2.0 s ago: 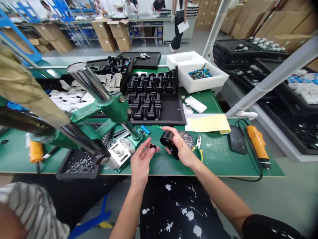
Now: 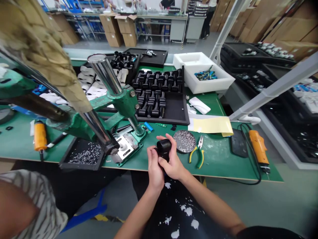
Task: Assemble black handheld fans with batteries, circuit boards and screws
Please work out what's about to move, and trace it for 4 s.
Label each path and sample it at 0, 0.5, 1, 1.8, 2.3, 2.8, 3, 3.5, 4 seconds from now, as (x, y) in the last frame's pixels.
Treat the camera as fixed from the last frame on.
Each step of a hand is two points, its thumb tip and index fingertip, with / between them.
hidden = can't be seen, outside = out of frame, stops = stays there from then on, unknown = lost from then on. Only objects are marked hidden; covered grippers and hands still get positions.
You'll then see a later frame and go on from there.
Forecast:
black handheld fan body: (164, 149) (161, 147) (156, 147) (157, 153) (155, 152) (157, 156) (157, 156) (160, 155) (174, 172)
small round black fan part: (156, 150) (157, 153) (163, 149) (157, 150) (155, 150) hidden hidden hidden hidden
left hand: (153, 149)/(157, 150) (157, 155)/(157, 153) (160, 152)/(153, 141) (164, 157)/(154, 140) (160, 154)/(154, 143) (160, 158)/(157, 143) (160, 156)/(158, 143) (159, 158)/(157, 144) (176, 183)/(170, 161)
right hand: (159, 157)/(166, 136) (163, 155)/(159, 148) (168, 150)/(164, 148) (162, 153)/(159, 151) (162, 153)/(156, 150) (160, 154)/(161, 142) (159, 153)/(155, 143) (163, 152)/(158, 143) (177, 183)/(172, 159)

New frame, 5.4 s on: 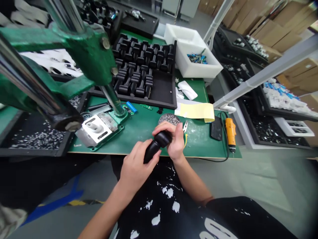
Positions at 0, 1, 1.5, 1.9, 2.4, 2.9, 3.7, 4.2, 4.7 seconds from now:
black handheld fan body: (158, 144) (152, 153) (152, 153) (138, 139) (155, 166) (155, 157) (156, 159) (161, 144) (167, 148)
left hand: (158, 151)/(154, 142) (145, 168)/(146, 142) (147, 168)/(149, 143) (144, 137)/(132, 128) (120, 142)/(125, 139) (144, 149)/(147, 140) (160, 164)/(156, 151) (159, 149)/(157, 138) (164, 148)/(161, 147)
right hand: (178, 123)/(154, 136) (156, 169)/(151, 139) (158, 169)/(147, 141) (147, 155)/(143, 146) (163, 177)/(164, 183) (159, 171)/(158, 176) (162, 161)/(157, 151) (171, 135)/(161, 136) (174, 130)/(161, 145)

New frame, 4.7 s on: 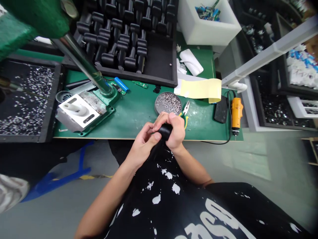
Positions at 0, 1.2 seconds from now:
black handheld fan body: (163, 133) (148, 137)
orange electric screwdriver: (237, 115) (238, 100)
left hand: (159, 134)/(157, 131) (145, 141)/(151, 125)
right hand: (172, 112)/(157, 130) (238, 102)/(221, 106)

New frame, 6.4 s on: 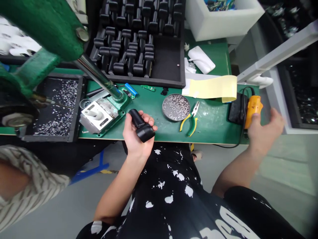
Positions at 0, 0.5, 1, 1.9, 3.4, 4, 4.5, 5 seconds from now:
black handheld fan body: (142, 126) (170, 136) (156, 136) (155, 135) (147, 128) (124, 139) (112, 152) (120, 143)
black fan cover half: hidden hidden hidden hidden (154, 127) (148, 109) (145, 104) (145, 104)
left hand: (130, 109)/(143, 114) (153, 129)/(159, 120) (154, 142)/(154, 129) (151, 122)/(158, 124) (131, 108)/(142, 114) (108, 123)/(122, 122) (99, 140)/(114, 130) (108, 131)/(122, 123)
right hand: (251, 118)/(269, 108) (166, 151)/(163, 128) (160, 137)/(158, 128) (155, 120)/(156, 122) (154, 110)/(151, 115) (131, 94)/(143, 89) unknown

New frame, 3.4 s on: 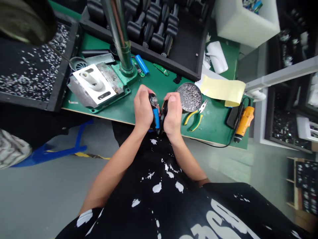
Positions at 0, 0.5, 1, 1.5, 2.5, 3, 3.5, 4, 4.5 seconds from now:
black handheld fan body: (155, 113) (131, 120) (116, 132) (127, 123) (153, 106) (160, 104) (167, 103) (175, 109) (188, 109)
black fan cover half: (164, 114) (158, 93) (157, 85) stops
fan cover with silver grille: hidden hidden hidden hidden (185, 111) (179, 109) (181, 101) hidden hidden
left hand: (144, 85)/(152, 97) (116, 96)/(132, 99) (101, 114)/(121, 106) (116, 106)/(133, 100) (142, 104)/(155, 82) unknown
right hand: (173, 94)/(164, 100) (146, 68)/(158, 68) unknown

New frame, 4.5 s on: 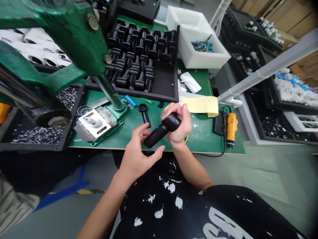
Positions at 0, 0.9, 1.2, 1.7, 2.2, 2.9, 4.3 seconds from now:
black handheld fan body: (162, 131) (147, 134) (148, 136) (147, 135) (157, 137) stops
orange electric screwdriver: hidden (233, 122) (233, 123) (246, 115) (274, 97) (204, 89) (201, 90)
left hand: (163, 146)/(152, 122) (129, 125)/(146, 122) (130, 124)/(154, 128) (139, 132)/(150, 128) (165, 143)/(160, 130) (166, 142)/(163, 132) (166, 142)/(163, 132)
right hand: (184, 104)/(165, 120) (231, 122)/(238, 120) (232, 126)/(233, 127) unknown

